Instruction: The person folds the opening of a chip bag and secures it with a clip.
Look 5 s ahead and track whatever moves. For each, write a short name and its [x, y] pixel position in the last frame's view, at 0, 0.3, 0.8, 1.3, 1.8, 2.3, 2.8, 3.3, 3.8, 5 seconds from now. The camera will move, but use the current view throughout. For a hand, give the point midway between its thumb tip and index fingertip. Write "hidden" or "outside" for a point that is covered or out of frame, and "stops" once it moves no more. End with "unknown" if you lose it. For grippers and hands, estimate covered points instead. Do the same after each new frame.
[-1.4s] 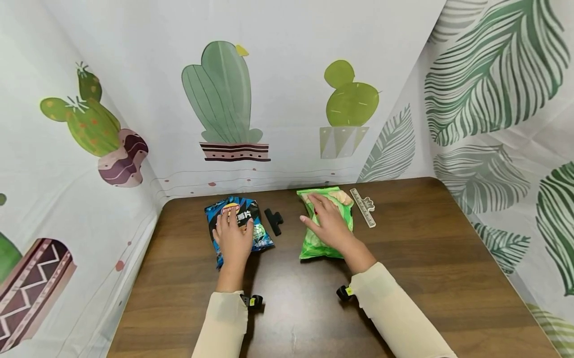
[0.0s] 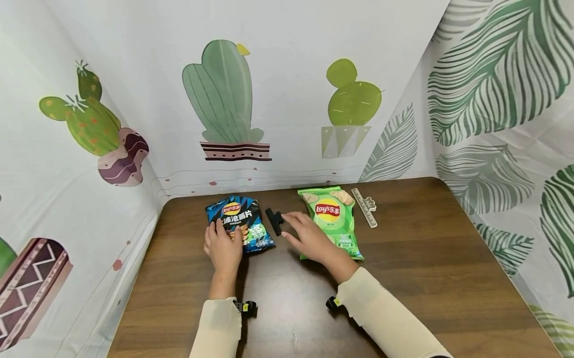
left hand: [229, 224] [228, 226] [224, 228] [224, 230] [224, 230] [225, 229] [223, 229] [220, 228] [216, 228] [211, 227]
right hand: [284, 225] [280, 229] [276, 233] [271, 237] [268, 237] [265, 238] [266, 234] [268, 233] [267, 233] [267, 222]

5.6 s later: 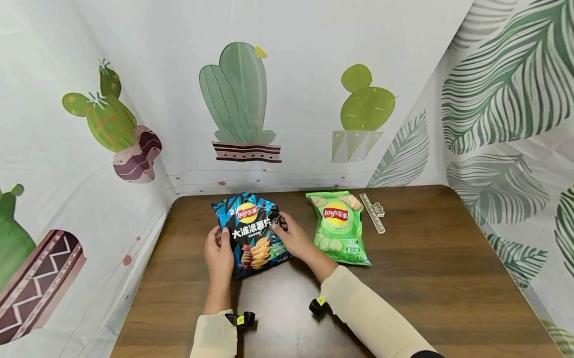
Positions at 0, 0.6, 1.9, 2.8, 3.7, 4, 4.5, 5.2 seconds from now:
left hand: [223, 228] [222, 228] [211, 213] [229, 200] [242, 201] [244, 203] [245, 204] [249, 207]

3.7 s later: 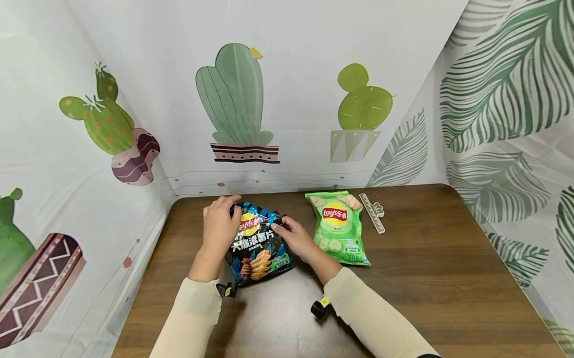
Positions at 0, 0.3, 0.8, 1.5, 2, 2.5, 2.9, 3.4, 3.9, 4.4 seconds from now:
left hand: [240, 202] [242, 204] [243, 206] [247, 208] [250, 209] [245, 210] [243, 211] [245, 207] [245, 212] [245, 214]
right hand: [277, 229] [272, 224] [274, 226] [278, 215] [277, 217] [274, 222] [272, 224] [272, 226] stops

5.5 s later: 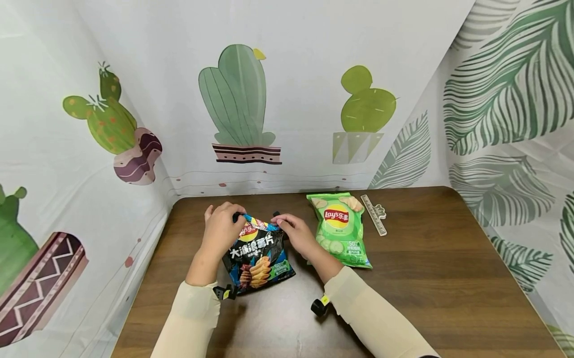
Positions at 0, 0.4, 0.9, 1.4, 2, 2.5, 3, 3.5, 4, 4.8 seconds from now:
right hand: [276, 221] [282, 217] [284, 216] [286, 217] [286, 218] [287, 221] [287, 222] [287, 221] stops

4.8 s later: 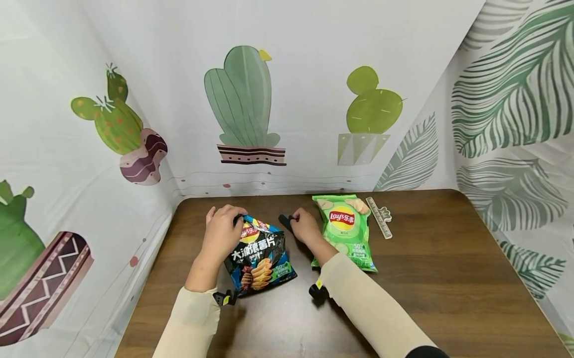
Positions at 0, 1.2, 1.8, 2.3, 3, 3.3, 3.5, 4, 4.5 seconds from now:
right hand: [294, 219] [290, 217] [287, 213] [286, 210] [281, 212] stops

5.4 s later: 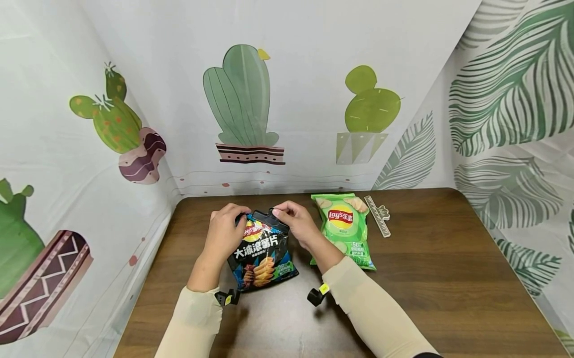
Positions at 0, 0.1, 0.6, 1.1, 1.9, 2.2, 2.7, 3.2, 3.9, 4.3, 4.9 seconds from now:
left hand: [250, 214] [250, 214] [249, 215] [249, 215] [249, 214] [250, 214] [249, 213] [250, 213] [247, 211] [241, 209] [222, 204]

